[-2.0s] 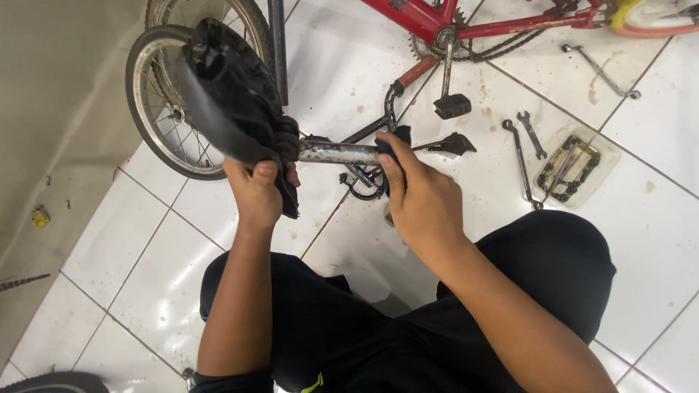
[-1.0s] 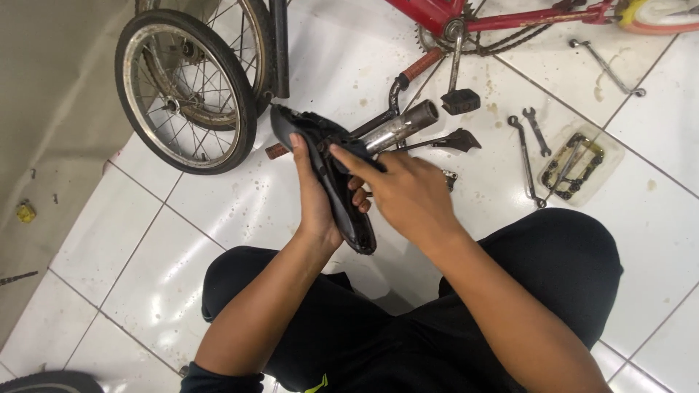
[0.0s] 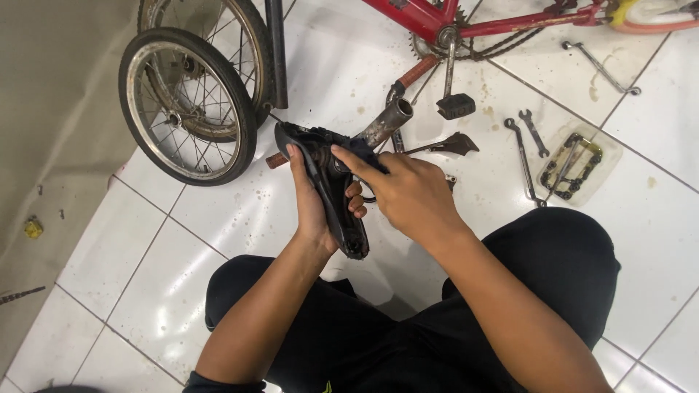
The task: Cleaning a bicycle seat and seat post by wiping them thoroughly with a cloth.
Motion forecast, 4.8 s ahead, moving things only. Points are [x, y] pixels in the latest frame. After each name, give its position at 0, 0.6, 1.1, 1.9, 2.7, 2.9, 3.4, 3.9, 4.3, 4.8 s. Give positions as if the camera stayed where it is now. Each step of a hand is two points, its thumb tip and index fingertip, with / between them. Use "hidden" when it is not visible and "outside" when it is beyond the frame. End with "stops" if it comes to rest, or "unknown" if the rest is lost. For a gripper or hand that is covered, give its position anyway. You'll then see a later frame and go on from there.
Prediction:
black bicycle seat with metal post: [328, 177] [327, 171] [292, 160] [345, 215] [340, 170] [331, 168] [336, 170] [350, 170] [379, 197] [341, 171]
dark navy cloth: [363, 153] [373, 159] [367, 162] [399, 164] [402, 173] [420, 171] [371, 143] [384, 176] [391, 217] [378, 192]
left hand: [279, 145]/[342, 172] [277, 140]/[340, 167] [290, 177]/[331, 175] [349, 169]/[342, 156] [353, 167]/[339, 139] [359, 176]/[328, 127] [363, 184]/[339, 145] [369, 203]/[355, 142] [388, 228]/[391, 152] [358, 205]/[347, 121]
right hand: [372, 168]/[337, 152] [375, 169]/[348, 147] [356, 185]/[337, 152] [380, 188]/[382, 160] [397, 187]/[374, 142] [412, 187]/[422, 109] [363, 174]/[349, 161] [382, 191]/[366, 162] [378, 220]/[415, 227] [374, 198]/[372, 171]

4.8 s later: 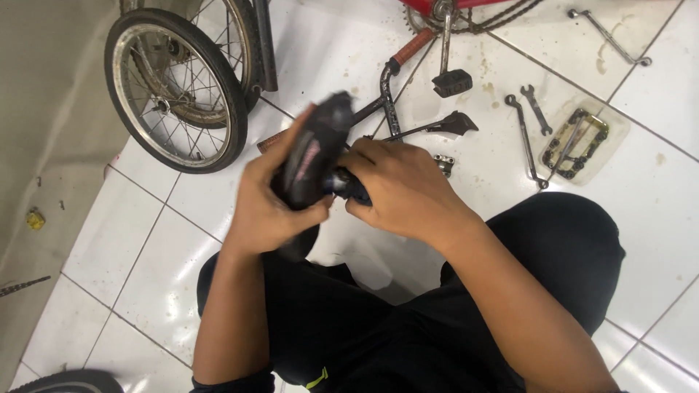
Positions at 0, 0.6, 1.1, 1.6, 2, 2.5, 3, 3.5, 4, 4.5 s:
black bicycle seat with metal post: [309, 169] [259, 174] [231, 156] [221, 156] [278, 152] [295, 153] [292, 152] [304, 173] [300, 174] [309, 168]
dark navy cloth: [355, 188] [379, 182] [428, 119] [389, 160] [332, 136] [325, 146] [321, 154] [359, 159] [358, 149] [361, 170]
left hand: [330, 204]/[312, 116] [280, 210]/[269, 152] [255, 184]/[234, 127] [247, 183]/[220, 102] [300, 179]/[277, 111] [324, 174]/[303, 130] [319, 164]/[298, 131] [326, 194]/[312, 150] [328, 199]/[313, 167] [328, 171]/[307, 125]
right hand: [351, 195]/[348, 166] [376, 202]/[356, 165] [418, 139]/[419, 83] [383, 187]/[394, 118] [337, 203]/[329, 147] [335, 203]/[315, 158] [331, 208]/[312, 162] [362, 181]/[340, 155] [346, 187]/[352, 163] [355, 192]/[356, 165]

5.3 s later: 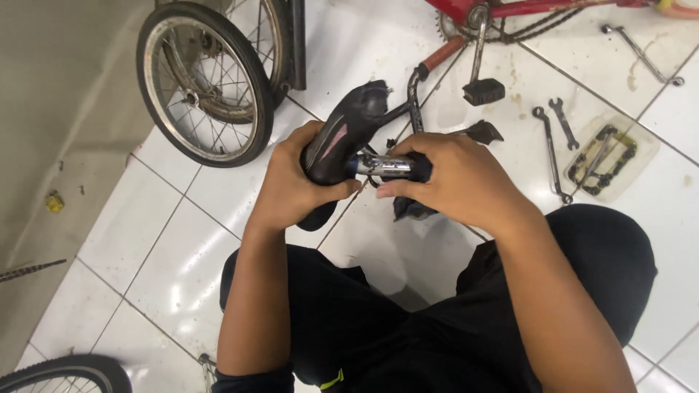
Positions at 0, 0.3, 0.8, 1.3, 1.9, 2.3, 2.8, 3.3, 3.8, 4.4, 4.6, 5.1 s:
black bicycle seat with metal post: [340, 153] [322, 140] [305, 126] [350, 143] [332, 135] [340, 140] [332, 139] [345, 137] [340, 129] [347, 150] [351, 153] [360, 158]
dark navy cloth: [415, 183] [408, 150] [424, 152] [417, 148] [419, 156] [416, 137] [420, 170] [411, 166] [415, 157] [391, 170] [398, 147] [402, 144]
left hand: [361, 191]/[347, 139] [353, 174]/[334, 139] [344, 159]/[326, 122] [401, 164]/[379, 148] [384, 158]/[363, 128] [378, 143]/[361, 139] [384, 158]/[360, 128] [395, 169]/[375, 138] [377, 155]/[349, 135] [394, 183]/[372, 145] [377, 182]/[358, 131] [381, 188]/[360, 136]
right hand: [383, 194]/[396, 162] [409, 127]/[407, 121] [465, 107]/[434, 91] [511, 133]/[430, 102] [428, 131]/[430, 135] [410, 151]/[400, 121] [396, 163]/[407, 164] [392, 163]/[394, 130] [392, 157]/[410, 106] [374, 172]/[380, 171] [393, 144]/[405, 115] [383, 175]/[389, 143]

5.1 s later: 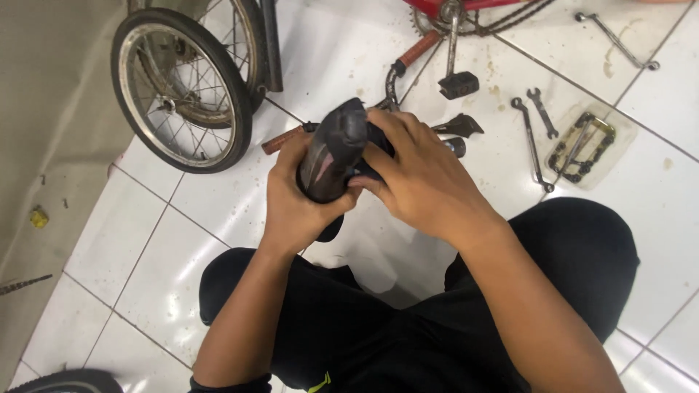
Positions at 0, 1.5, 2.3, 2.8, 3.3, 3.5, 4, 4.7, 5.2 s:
black bicycle seat with metal post: [331, 164] [295, 156] [335, 178] [317, 187] [319, 164] [297, 139] [332, 175] [326, 150] [325, 151]
dark navy cloth: [372, 147] [384, 133] [386, 149] [398, 146] [407, 130] [350, 154] [369, 153] [409, 130] [398, 154]
left hand: [354, 192]/[329, 142] [341, 165]/[309, 136] [361, 168]/[324, 143] [335, 193]/[324, 165] [336, 177]/[316, 136] [320, 159]/[308, 149] [323, 143]/[342, 148] [352, 148]/[344, 155] [362, 154]/[343, 160]
right hand: [356, 180]/[359, 147] [377, 131]/[375, 107] [370, 144]/[387, 127] [381, 144]/[392, 123] [391, 119]/[406, 103] [342, 160]/[341, 134] [354, 158]/[358, 137] [409, 125]/[420, 95] [391, 146]/[415, 140]

